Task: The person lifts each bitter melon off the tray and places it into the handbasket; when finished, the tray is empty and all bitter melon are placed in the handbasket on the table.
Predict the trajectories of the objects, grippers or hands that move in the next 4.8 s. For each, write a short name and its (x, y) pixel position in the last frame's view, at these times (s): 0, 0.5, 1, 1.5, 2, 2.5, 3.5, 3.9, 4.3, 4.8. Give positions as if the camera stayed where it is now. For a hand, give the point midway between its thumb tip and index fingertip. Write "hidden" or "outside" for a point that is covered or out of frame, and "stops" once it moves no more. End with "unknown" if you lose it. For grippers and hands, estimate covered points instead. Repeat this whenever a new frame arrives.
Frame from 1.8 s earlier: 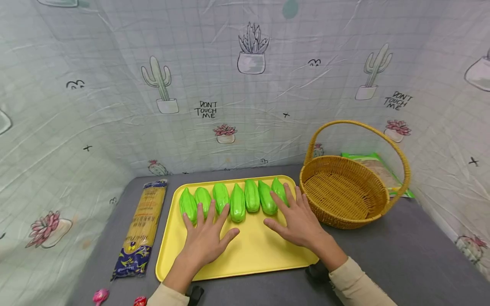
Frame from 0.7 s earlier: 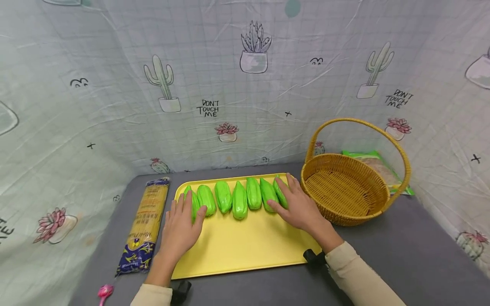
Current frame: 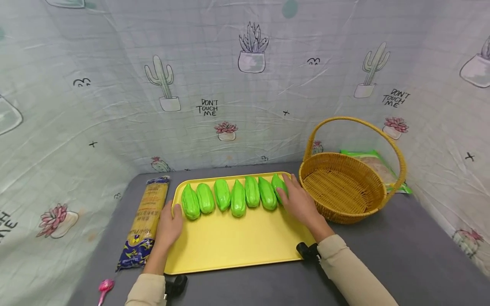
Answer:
green bitter melon: (279, 187) (279, 187) (279, 187) (280, 187) (280, 187) (280, 185) (289, 171) (304, 169) (324, 169) (340, 172)
right hand: (279, 182) (279, 182) (278, 184) (279, 185) (279, 185) (278, 184) (288, 169) (306, 165) (327, 164) (342, 166)

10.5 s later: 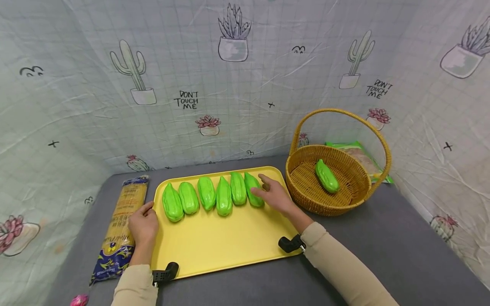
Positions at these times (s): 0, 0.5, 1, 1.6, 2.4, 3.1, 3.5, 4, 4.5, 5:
green bitter melon: (253, 190) (254, 189) (253, 189) (254, 189) (254, 190) (255, 185) (254, 181) (264, 174) (274, 169) (286, 169)
right hand: (254, 181) (252, 184) (251, 185) (251, 186) (252, 185) (252, 182) (253, 179) (263, 172) (276, 167) (288, 166)

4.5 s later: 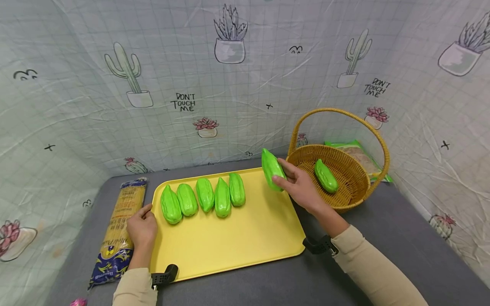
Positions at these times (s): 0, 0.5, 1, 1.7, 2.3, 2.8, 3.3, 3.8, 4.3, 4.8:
green bitter melon: (273, 170) (284, 169) (292, 169) (298, 168) (302, 169) (305, 171) (310, 172) (318, 172) stops
right hand: (274, 168) (286, 166) (295, 165) (301, 164) (303, 164) (307, 167) (312, 167) (319, 168) stops

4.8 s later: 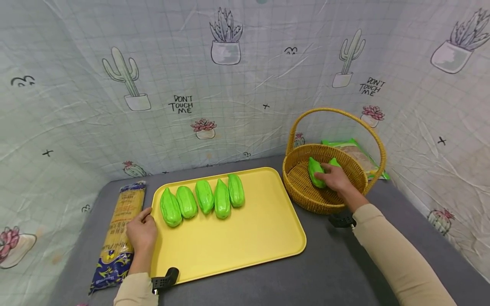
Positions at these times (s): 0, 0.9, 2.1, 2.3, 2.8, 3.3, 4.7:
right hand: (318, 168) (320, 166) (285, 160) (276, 163) (253, 175) (244, 181) (237, 183)

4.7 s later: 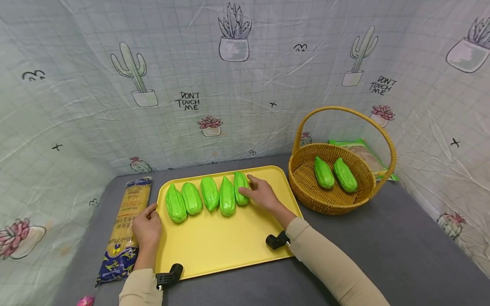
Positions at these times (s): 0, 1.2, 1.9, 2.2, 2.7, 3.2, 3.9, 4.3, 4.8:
green bitter melon: (241, 188) (242, 189) (245, 187) (244, 185) (246, 182) (262, 176) (289, 172) (296, 169) (304, 168)
right hand: (242, 181) (242, 182) (246, 179) (245, 177) (248, 175) (265, 169) (293, 165) (301, 163) (309, 162)

